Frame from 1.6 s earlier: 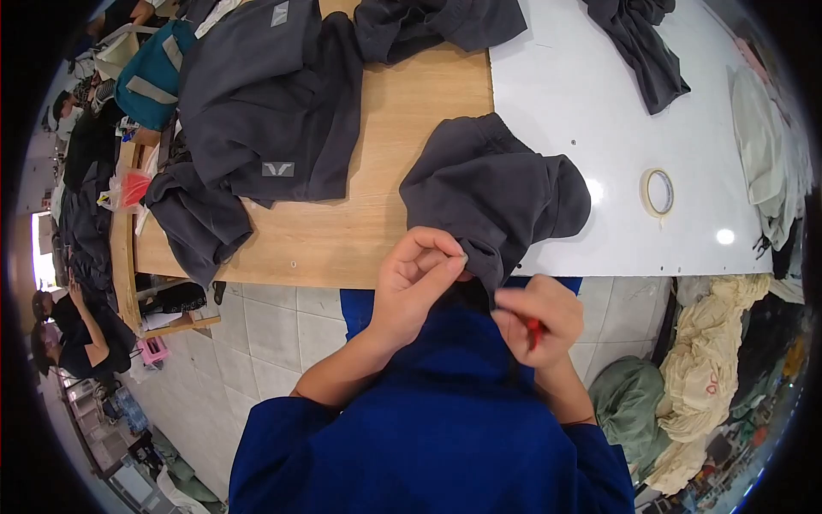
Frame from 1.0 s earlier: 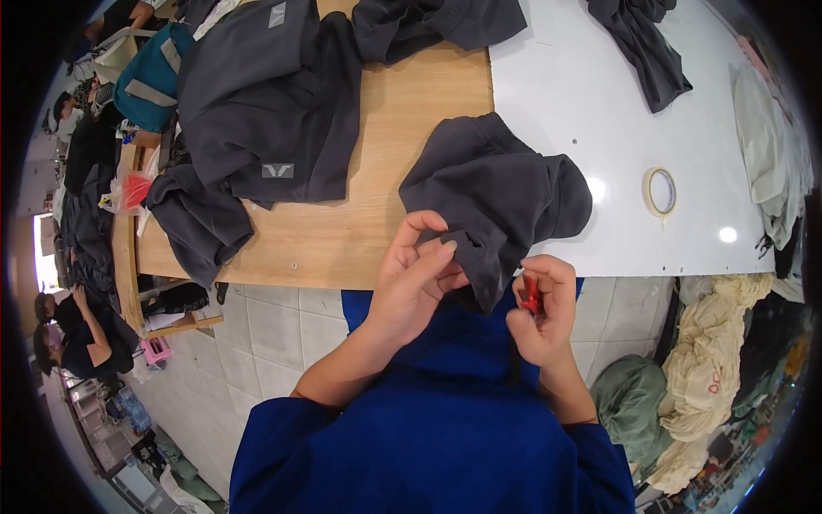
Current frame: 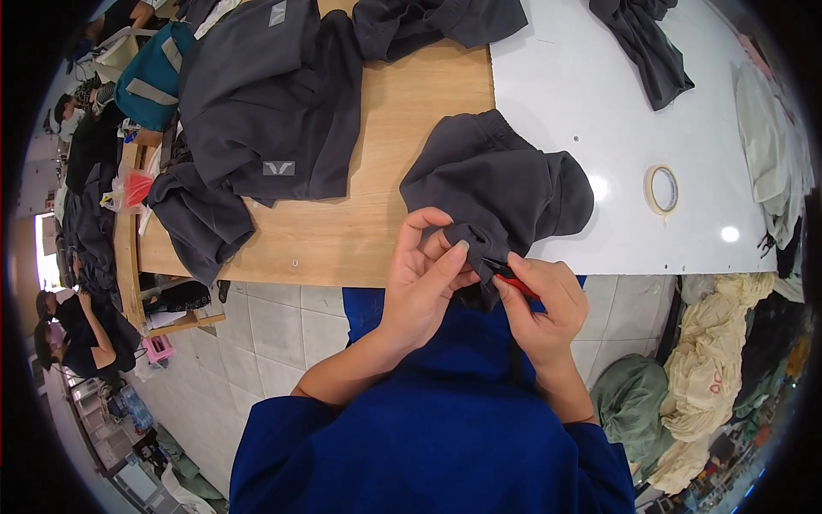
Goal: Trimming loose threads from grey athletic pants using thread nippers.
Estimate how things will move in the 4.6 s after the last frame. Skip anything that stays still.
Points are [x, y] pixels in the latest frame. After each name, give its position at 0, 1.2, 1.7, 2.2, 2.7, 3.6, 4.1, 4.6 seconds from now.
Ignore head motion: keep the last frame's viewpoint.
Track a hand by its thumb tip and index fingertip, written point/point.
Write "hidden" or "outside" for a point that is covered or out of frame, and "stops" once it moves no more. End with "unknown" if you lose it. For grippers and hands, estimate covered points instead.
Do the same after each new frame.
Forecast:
red thread nippers: [511, 279] [555, 251] [554, 264] [554, 265] [535, 254] [528, 285] [531, 289] [551, 266]
left hand: [456, 248]/[441, 212] [457, 254]/[470, 257] [482, 270]/[484, 255] [495, 285]/[502, 276] [477, 265]/[482, 273] [477, 274]/[481, 260] [477, 276]/[484, 262] [469, 276]/[481, 256]
right hand: [500, 278]/[513, 256] [520, 240]/[527, 231] [504, 261]/[503, 250] [512, 262]/[512, 260] [531, 263]/[526, 250] [511, 286]/[513, 274] [505, 287]/[518, 268] [530, 279]/[544, 256]

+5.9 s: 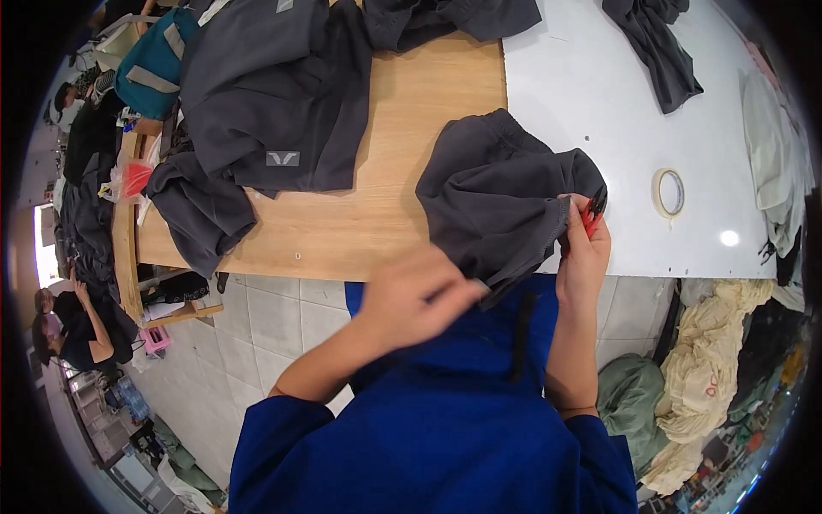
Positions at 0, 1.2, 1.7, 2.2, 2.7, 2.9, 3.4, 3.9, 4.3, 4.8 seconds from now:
grey athletic pants: [501, 199] [502, 202] [484, 203] [448, 191] [435, 196] [442, 206] [440, 175] [428, 171] stops
red thread nippers: [592, 218] [537, 294] [614, 241] [497, 322] [496, 188] [537, 196] [535, 270] [531, 241] [525, 239] [519, 237]
left hand: [477, 295]/[458, 290] [425, 228]/[459, 222] [226, 213]/[233, 187] [452, 205]/[431, 147] [459, 255]/[457, 218] [501, 300]/[519, 278] [454, 190]/[467, 174] [467, 221]/[466, 190] [473, 225]/[468, 194] [481, 234]/[482, 210]
right hand: [570, 203]/[562, 199] [529, 282]/[527, 272] [599, 228]/[595, 218] [497, 317]/[481, 306] [491, 185]/[485, 157] [515, 190]/[516, 174] [512, 276]/[525, 233] [508, 236]/[520, 211] [510, 234]/[523, 214] [506, 239]/[519, 212]

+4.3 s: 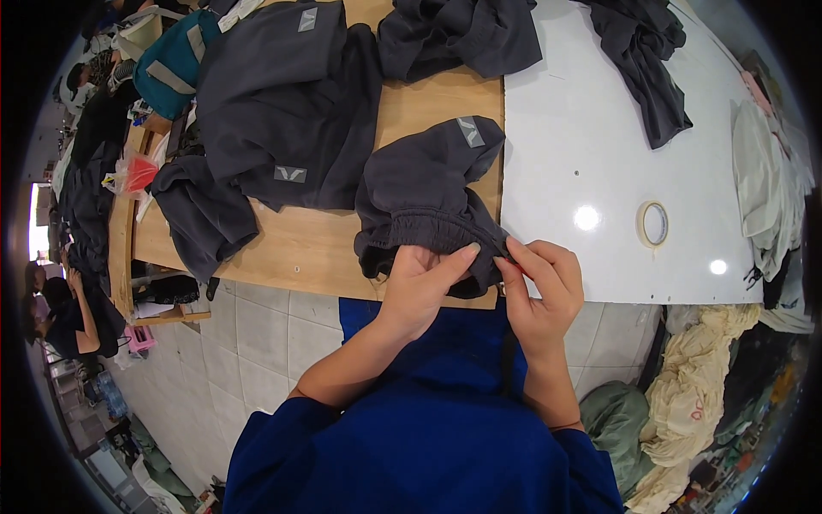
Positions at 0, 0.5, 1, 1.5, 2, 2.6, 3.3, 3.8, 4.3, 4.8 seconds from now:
grey athletic pants: [430, 200] [428, 201] [429, 206] [434, 205] [452, 210] [454, 228] [468, 238] [460, 231] [457, 232] [454, 235]
red thread nippers: [516, 265] [510, 263] [513, 268] [518, 269] [555, 259] [559, 264] [561, 260] [577, 257] [527, 295] [513, 304]
left hand: [469, 250]/[466, 222] [476, 259]/[478, 237] [480, 267]/[485, 244] [411, 224]/[445, 238] [359, 229]/[359, 213] [395, 231]/[414, 234] [438, 254]/[438, 221] [463, 265]/[457, 255] [460, 279]/[446, 268] [456, 285]/[450, 268]
right hand: [502, 260]/[516, 242] [498, 265]/[512, 240] [503, 265]/[513, 249] [503, 264]/[516, 217] [543, 252]/[553, 221] [548, 250]/[538, 255] [542, 251]/[527, 262] [569, 253]/[569, 246] [498, 299]/[519, 279] [496, 312]/[512, 288]

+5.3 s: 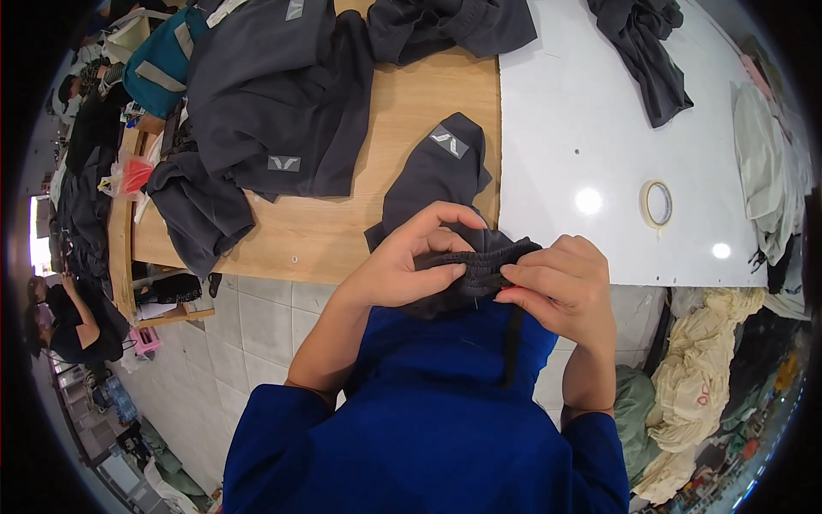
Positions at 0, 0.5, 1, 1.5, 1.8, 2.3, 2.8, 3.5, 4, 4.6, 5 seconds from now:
red thread nippers: [524, 293] [534, 281] [522, 245] [516, 227] [523, 220] [531, 244] [511, 268] [502, 266] [520, 248] [514, 239] [491, 275]
left hand: [458, 272]/[476, 227] [463, 272]/[480, 210] [440, 235]/[447, 212] [447, 247]/[443, 244] [399, 204]/[403, 199] [480, 241]/[484, 242] [465, 232]/[484, 239] [464, 231]/[477, 239] [470, 224]/[483, 236] [454, 221]/[456, 190] [466, 220]/[468, 200]
right hand: [503, 297]/[515, 275] [501, 304]/[516, 268] [492, 254]/[499, 235] [496, 228]/[499, 213] [505, 219]/[503, 204] [532, 245]/[527, 213] [490, 270]/[505, 246] [482, 271]/[494, 244] [501, 256]/[518, 225] [510, 248]/[511, 218] [479, 278]/[483, 251]

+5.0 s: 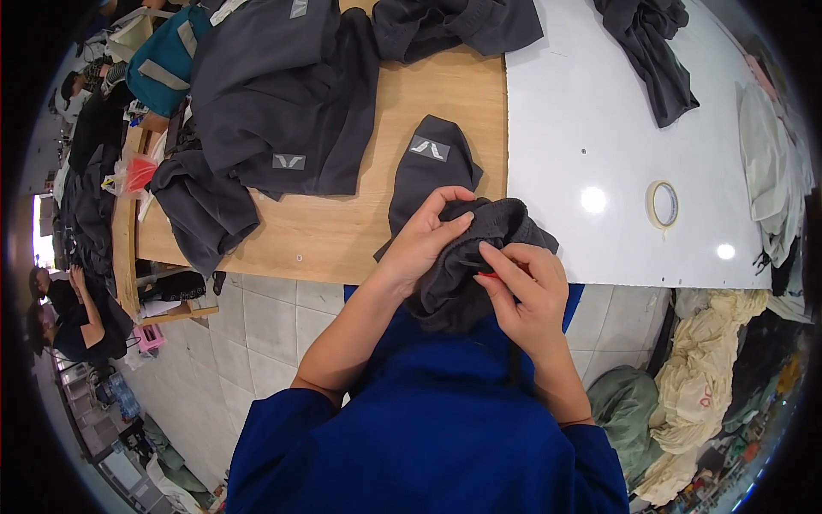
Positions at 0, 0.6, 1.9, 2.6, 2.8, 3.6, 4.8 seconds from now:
grey athletic pants: [462, 229] [447, 224] [455, 227] [463, 219] [468, 214] [466, 209] [465, 204]
red thread nippers: [496, 275] [505, 264] [542, 226] [505, 305] [511, 317] [537, 293] [524, 263]
left hand: [471, 219]/[474, 199] [491, 238]/[498, 229] [433, 267]/[426, 228] [399, 240]/[413, 251] [433, 261]/[449, 295] [414, 225]/[446, 203] [448, 224]/[468, 206]
right hand: [484, 277]/[488, 250] [507, 278]/[483, 260] [505, 233]/[518, 215] [501, 283]/[500, 276] [501, 292]/[499, 283] [503, 274]/[507, 255] [509, 265]/[529, 245]

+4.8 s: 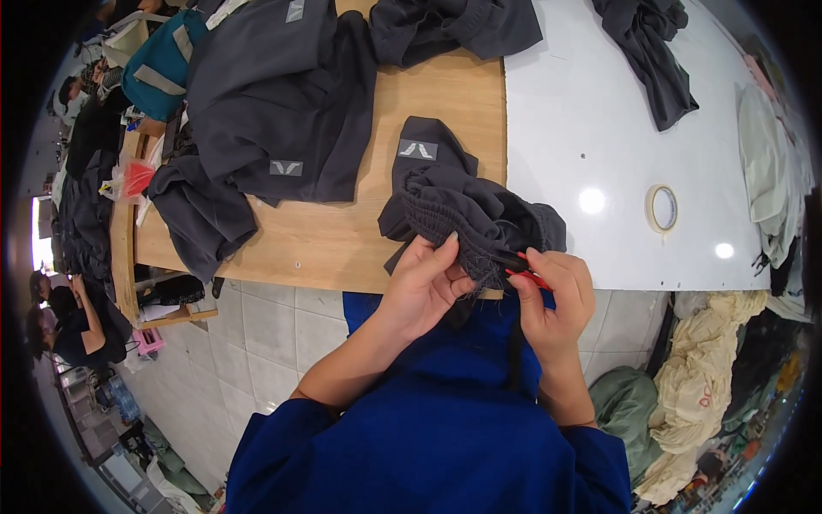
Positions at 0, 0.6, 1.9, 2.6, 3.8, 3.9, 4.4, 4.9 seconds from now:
red thread nippers: [524, 272] [525, 294] [532, 270] [529, 276] [551, 294] [532, 282] [504, 327] [532, 276]
left hand: [448, 233]/[468, 214] [450, 236]/[474, 219] [444, 226]/[472, 206] [453, 232]/[474, 210] [458, 240]/[479, 219] [464, 245]/[484, 222] [448, 230]/[457, 199] [450, 229]/[458, 198]
right hand: [510, 274]/[529, 254] [491, 291]/[524, 251] [523, 275]/[540, 246] [522, 284]/[536, 257] [493, 302]/[542, 250] [479, 291]/[527, 250] [483, 320]/[494, 313] [517, 282]/[536, 248]

